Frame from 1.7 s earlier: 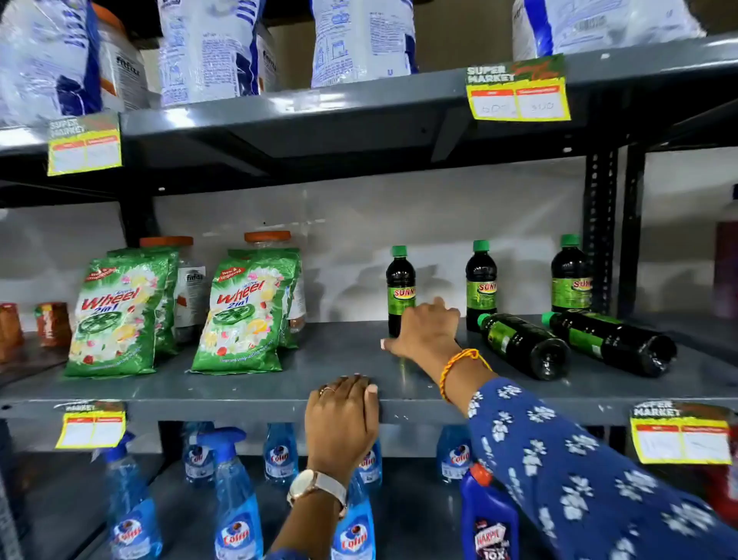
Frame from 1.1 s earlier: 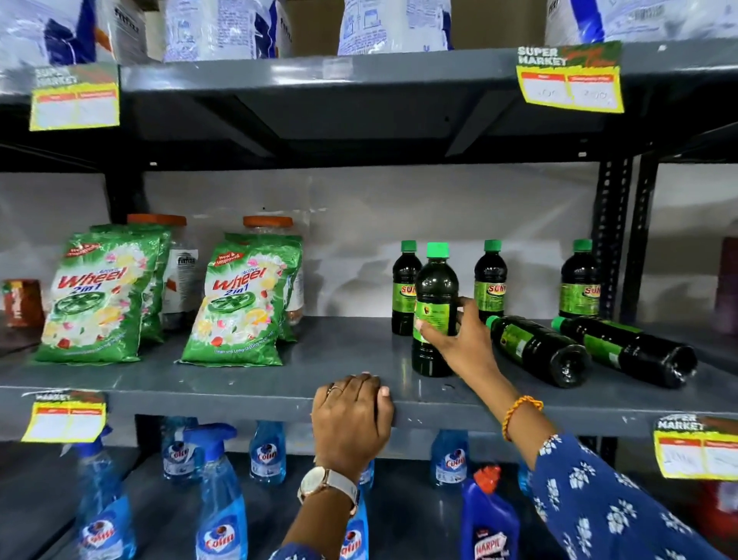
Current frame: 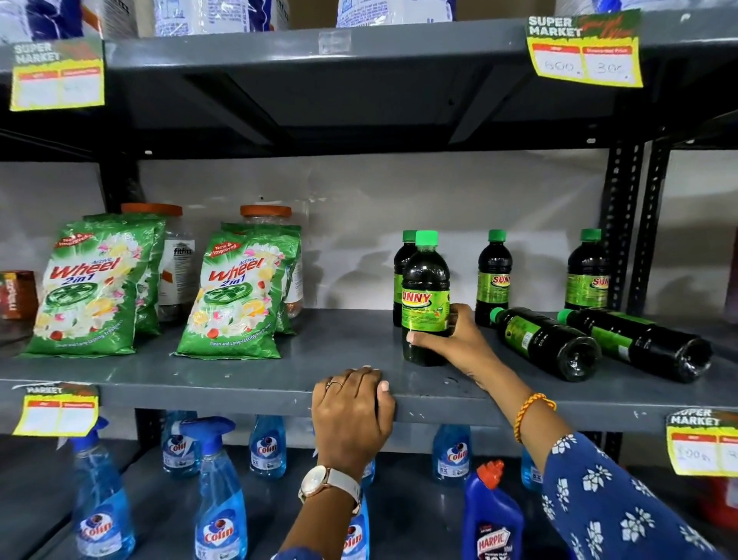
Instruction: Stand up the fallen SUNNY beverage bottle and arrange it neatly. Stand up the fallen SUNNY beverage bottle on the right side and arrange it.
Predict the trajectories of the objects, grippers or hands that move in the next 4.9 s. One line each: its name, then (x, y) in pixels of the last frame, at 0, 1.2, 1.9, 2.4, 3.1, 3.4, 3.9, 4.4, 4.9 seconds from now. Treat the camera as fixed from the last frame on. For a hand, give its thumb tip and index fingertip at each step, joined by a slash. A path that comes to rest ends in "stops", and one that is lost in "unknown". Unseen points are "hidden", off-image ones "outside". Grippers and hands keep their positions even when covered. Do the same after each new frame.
dark SUNNY bottle with green cap and label: (545, 343) (545, 343) (545, 343) (545, 344) (535, 302) (537, 301) (528, 300) stops
left hand: (381, 380)/(376, 379) (378, 380)/(374, 391) (379, 383)/(373, 397) (542, 388)/(526, 380) (530, 384)/(515, 383) stops
right hand: (408, 337)/(437, 311) (416, 356)/(427, 334) (414, 364)/(429, 339) (525, 345)/(539, 327) (518, 322)/(539, 306) (508, 339)/(551, 309) (515, 339)/(543, 316) (519, 335)/(538, 321) (516, 333)/(533, 317)

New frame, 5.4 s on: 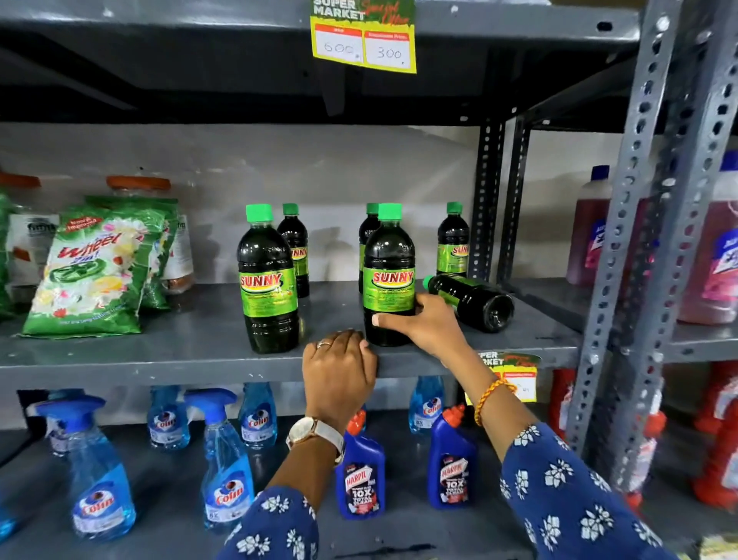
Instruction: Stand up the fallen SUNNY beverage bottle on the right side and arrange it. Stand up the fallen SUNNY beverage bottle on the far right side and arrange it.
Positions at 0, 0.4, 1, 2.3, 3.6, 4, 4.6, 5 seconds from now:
dark SUNNY bottle with green cap and label: (469, 301) (469, 301) (469, 301) (492, 271) (486, 269) (485, 270) (496, 276) (503, 278)
left hand: (360, 342)/(357, 350) (360, 343)/(355, 352) (360, 339)/(358, 346) (470, 323)/(453, 348) (474, 325)/(451, 342) (474, 320)/(449, 345) (468, 328)/(450, 349) (467, 328)/(450, 349)
right hand: (375, 318)/(386, 303) (374, 320)/(385, 303) (378, 312)/(398, 296) (477, 295)/(478, 283) (476, 300)/(492, 275) (476, 301)/(493, 274) (479, 309)/(495, 280) (485, 313)/(505, 283)

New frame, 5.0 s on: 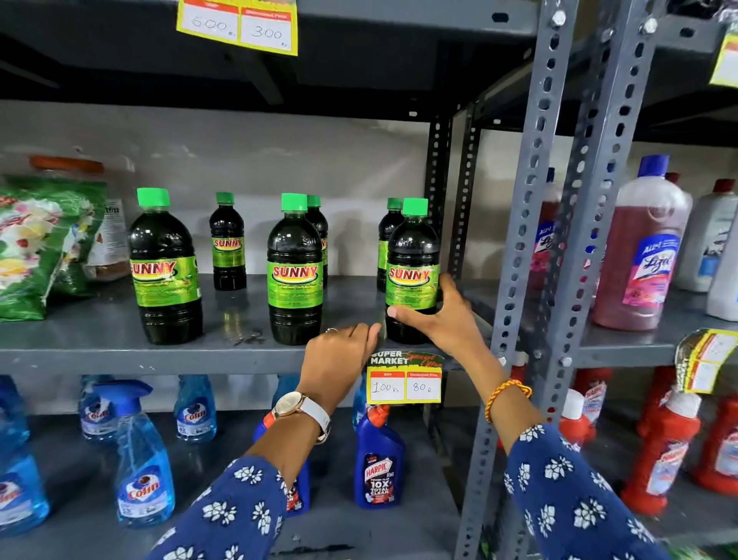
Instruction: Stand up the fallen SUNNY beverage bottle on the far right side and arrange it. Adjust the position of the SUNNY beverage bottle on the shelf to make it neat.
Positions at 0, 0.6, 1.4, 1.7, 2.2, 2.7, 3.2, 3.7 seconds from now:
left hand: (373, 326)/(357, 347) (371, 325)/(357, 345) (199, 315)/(147, 316) (202, 315)/(144, 315) (201, 320)/(142, 303) (324, 325)/(280, 279) (321, 329)/(282, 302) (321, 326)/(282, 302)
right hand: (391, 311)/(417, 281) (388, 307)/(417, 277) (269, 327)/(293, 298) (269, 327)/(297, 297) (261, 332)/(310, 284) (388, 317)/(407, 282) (399, 328)/(402, 301) (398, 325)/(401, 300)

